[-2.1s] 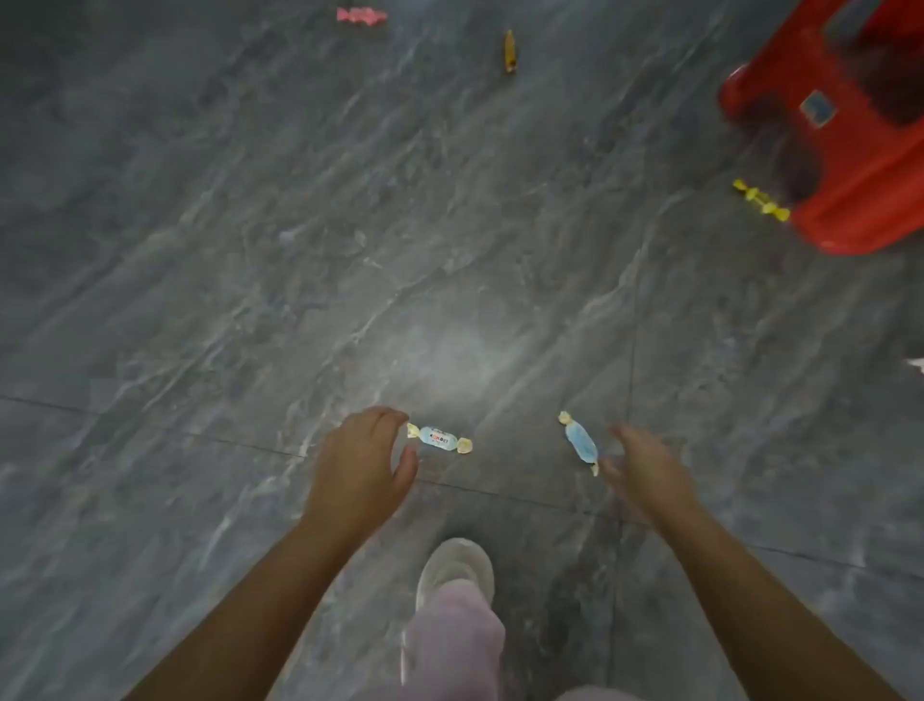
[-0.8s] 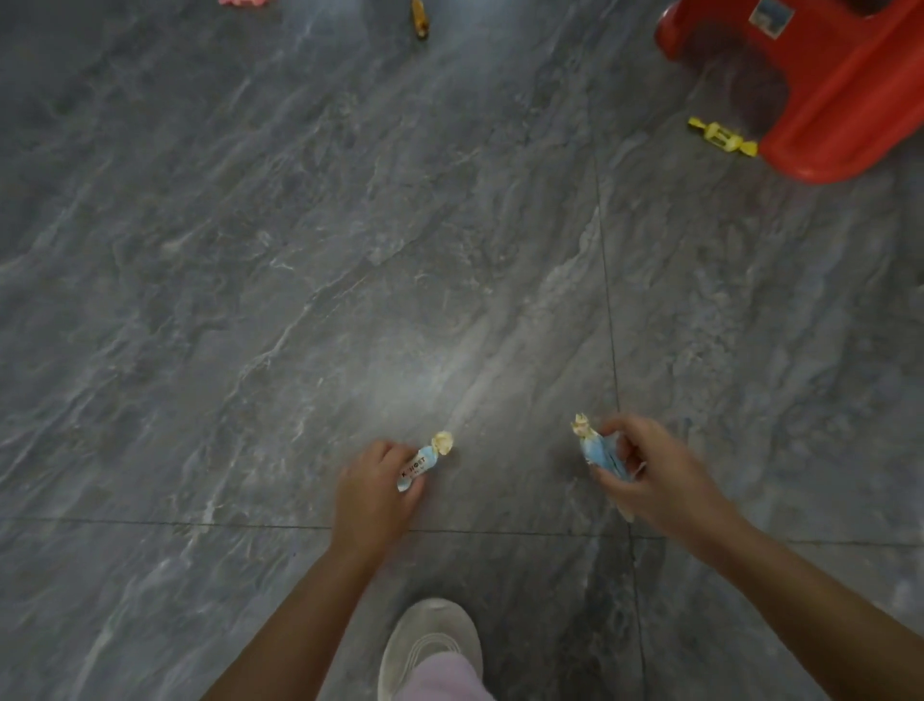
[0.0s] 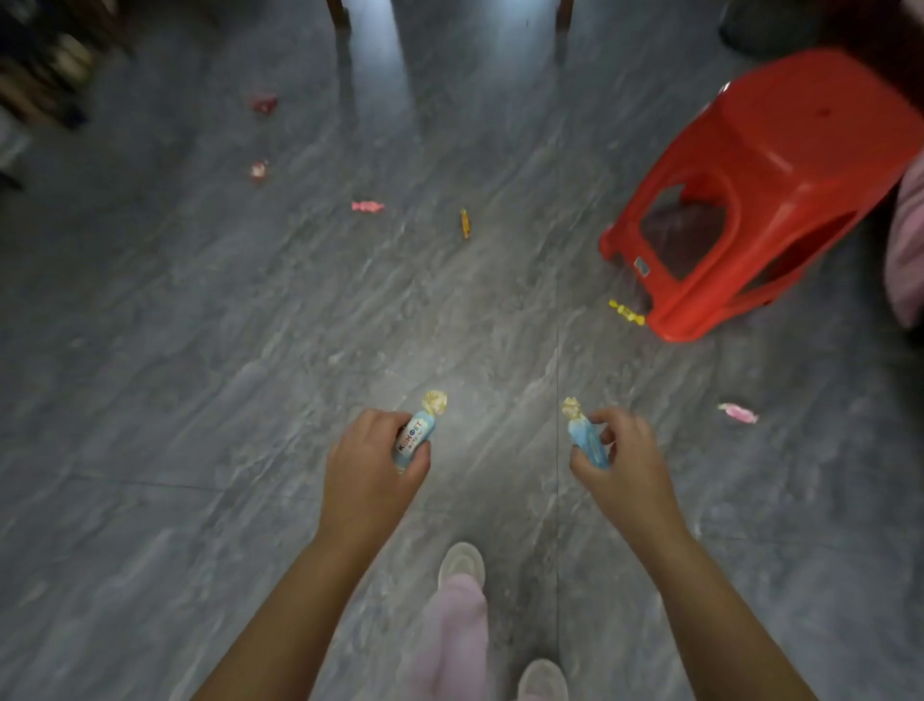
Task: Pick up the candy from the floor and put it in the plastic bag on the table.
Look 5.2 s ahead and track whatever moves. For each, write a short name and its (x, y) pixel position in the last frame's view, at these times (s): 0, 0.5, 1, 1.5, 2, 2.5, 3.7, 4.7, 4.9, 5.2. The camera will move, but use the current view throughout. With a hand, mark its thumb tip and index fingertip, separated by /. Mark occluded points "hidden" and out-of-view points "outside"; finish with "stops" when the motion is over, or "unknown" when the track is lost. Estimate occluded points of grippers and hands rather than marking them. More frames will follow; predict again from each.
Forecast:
light blue wrapped candy: (588, 439) (793, 477) outside outside outside outside outside outside outside outside
light blue wrapped candy: (414, 434) (273, 564) outside outside outside outside outside outside outside outside
left hand: (423, 440)/(417, 429) (332, 529)/(319, 486) outside outside outside outside outside outside outside outside
right hand: (575, 446)/(586, 417) (786, 533)/(808, 447) (314, 1)/outside outside outside outside outside outside outside outside

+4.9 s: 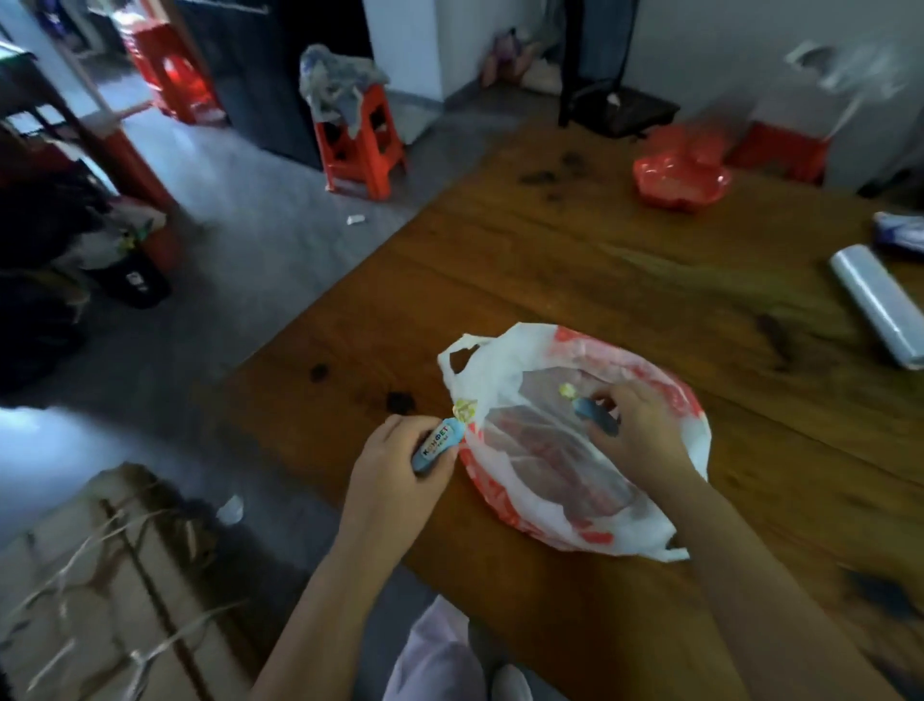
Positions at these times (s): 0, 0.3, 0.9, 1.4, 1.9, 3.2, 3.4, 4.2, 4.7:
light blue wrapped candy: (593, 413) (557, 390) (552, 390) (548, 390) (548, 390) hidden hidden hidden hidden
light blue wrapped candy: (437, 444) (453, 371) (604, 385) (630, 413) (687, 480) hidden hidden hidden hidden
left hand: (454, 450)/(442, 422) (468, 387)/(463, 356) (611, 400)/(615, 375) (634, 428)/(640, 405) outside unknown
right hand: (582, 418)/(591, 394) (543, 384)/(558, 368) (660, 457)/(684, 439) (710, 519)/(738, 515) outside unknown

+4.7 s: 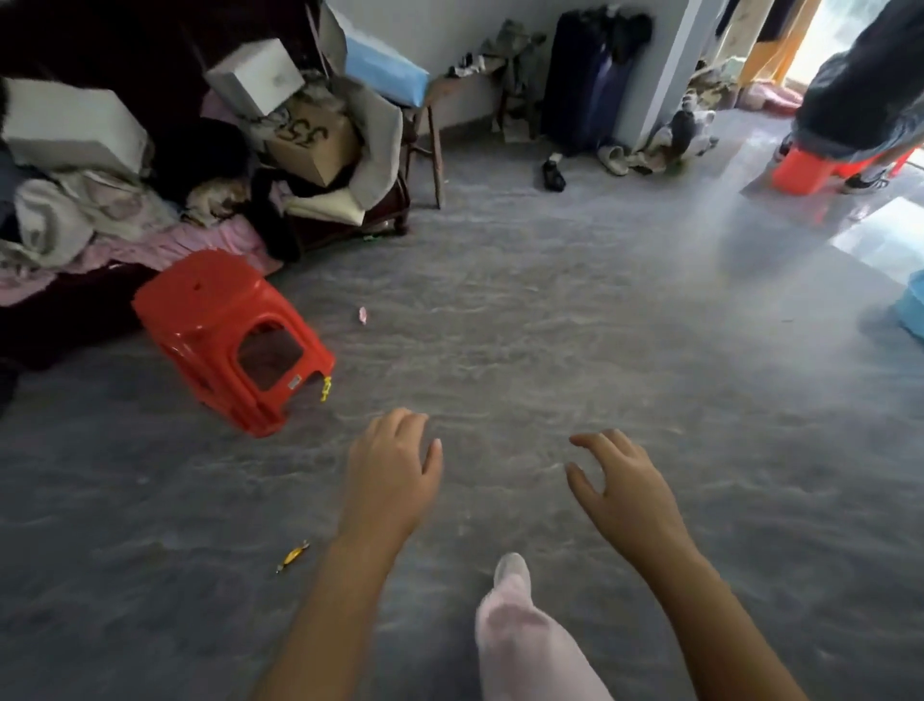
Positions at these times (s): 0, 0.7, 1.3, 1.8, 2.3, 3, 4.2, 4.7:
pink candy with pale twisted ends: (362, 315) (362, 315) (362, 315) (362, 315) (362, 316) (355, 344) (344, 334) (349, 283)
yellow wrapped candy: (326, 387) (326, 387) (326, 387) (326, 387) (326, 387) (326, 387) (337, 372) (326, 305)
left hand: (434, 442)/(422, 432) (336, 193)/(331, 202) (320, 221)/(318, 230) (332, 302)/(327, 304) (340, 338)/(336, 340) (341, 364)/(335, 363) (340, 374)/(335, 373) (328, 304)/(323, 308)
right hand: (570, 464)/(575, 438) (404, 180)/(403, 176) (362, 204)/(360, 208) (366, 295)/(364, 294) (361, 318)/(360, 313) (358, 343)/(352, 341) (344, 337)/(341, 332) (343, 281)/(345, 281)

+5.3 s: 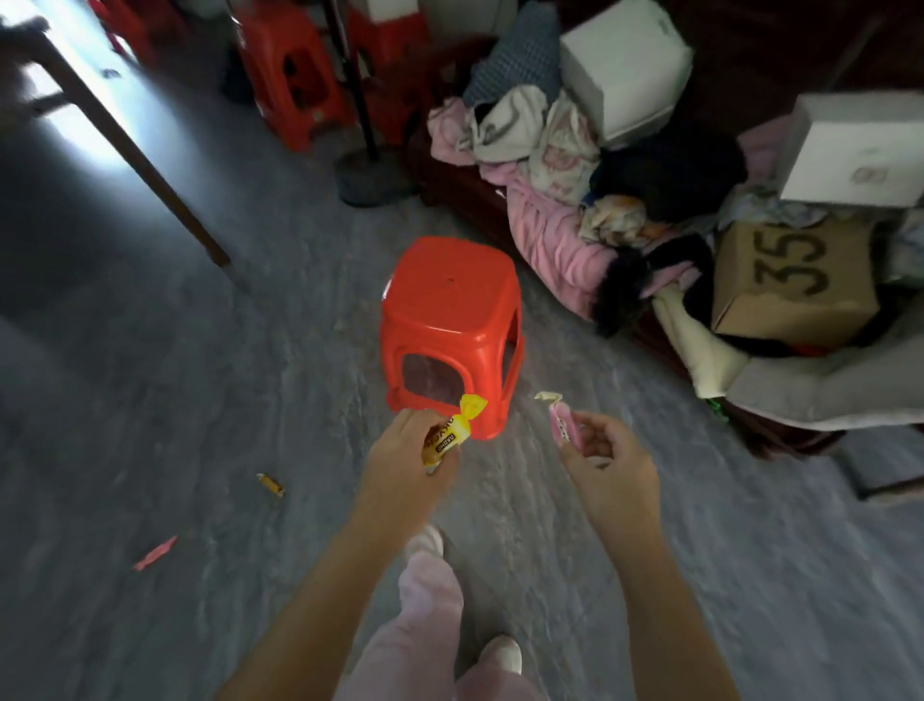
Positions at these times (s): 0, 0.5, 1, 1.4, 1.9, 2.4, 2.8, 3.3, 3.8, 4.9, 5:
pink candy with pale twisted ends: (564, 426) (107, 499) outside outside outside outside outside outside outside outside outside
yellow wrapped candy: (448, 437) outside hidden outside outside outside outside outside outside outside outside
left hand: (452, 445)/(452, 426) outside unknown
right hand: (555, 421)/(567, 419) (47, 518)/(37, 529) outside outside outside outside outside outside outside outside outside

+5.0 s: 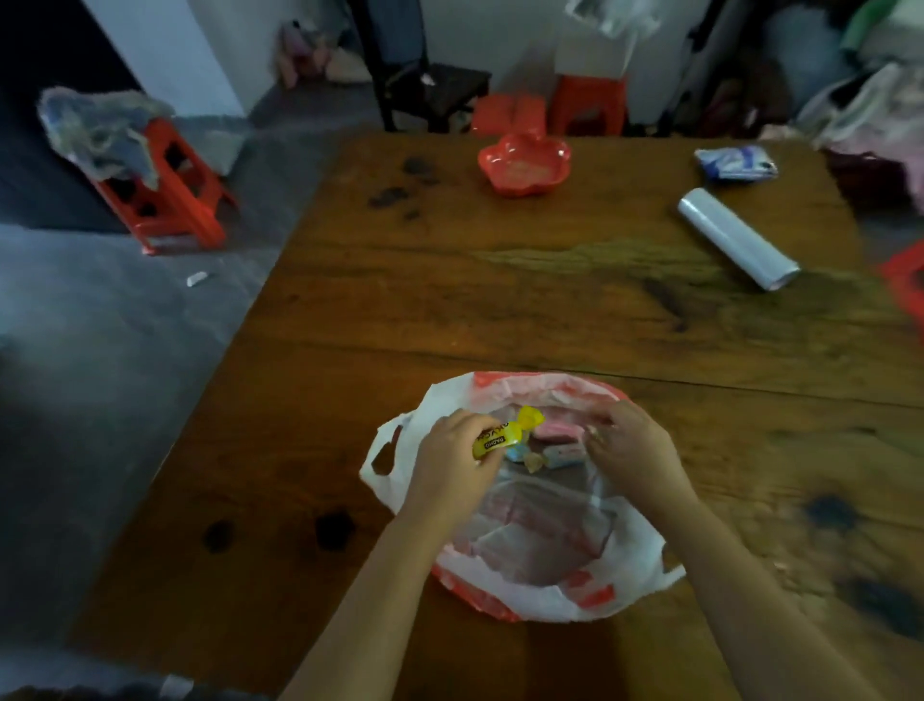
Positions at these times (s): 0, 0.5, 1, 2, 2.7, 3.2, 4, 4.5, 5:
yellow wrapped candy: (498, 438) (521, 432) (525, 443) hidden hidden hidden hidden hidden hidden
left hand: (503, 441)/(500, 414) (531, 433)/(530, 406) (636, 555)/(626, 531) outside outside unknown
right hand: (586, 431)/(581, 412) (618, 466)/(618, 443) (732, 620)/(747, 590) unknown

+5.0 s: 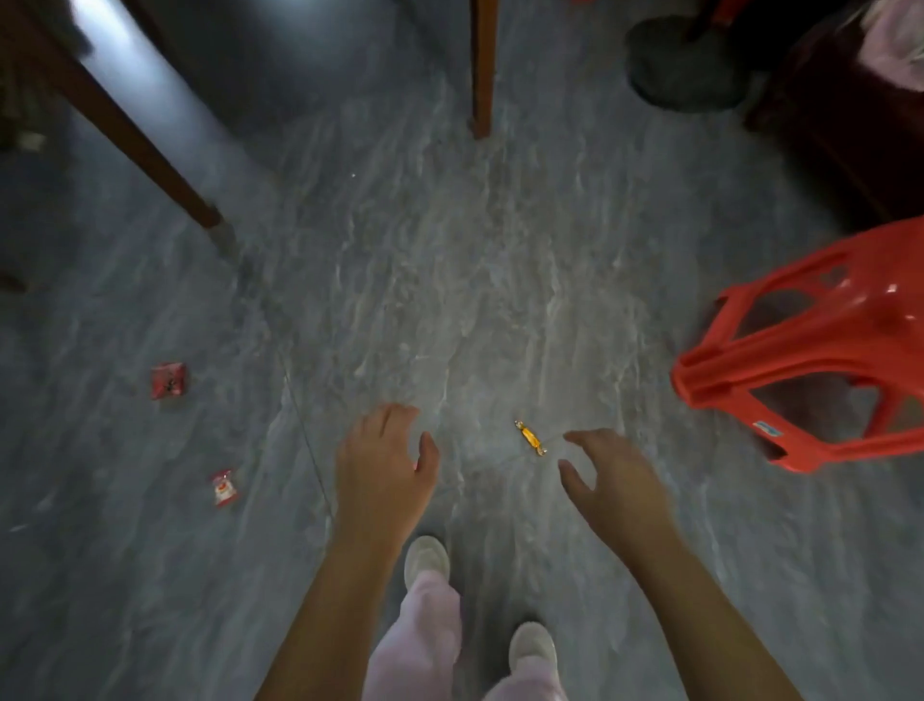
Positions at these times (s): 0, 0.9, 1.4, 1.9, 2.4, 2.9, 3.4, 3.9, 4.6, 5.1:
gold foil candy: (531, 438) (528, 435) (477, 433) (458, 441) (472, 465) (554, 496) hidden hidden outside outside
coral pink candy with black lettering: (395, 470) (395, 470) (406, 469) (410, 469) (407, 481) (423, 518) outside hidden outside outside
left hand: (425, 432)/(415, 419) (433, 462)/(429, 457) (406, 476)/(401, 470) (414, 475)/(411, 468) (412, 486)/(412, 479) (436, 542)/(434, 524) unknown
right hand: (562, 464)/(566, 442) (522, 445)/(530, 432) (476, 439)/(476, 432) (457, 447)/(456, 438) (468, 472)/(467, 458) (543, 512)/(545, 489) unknown

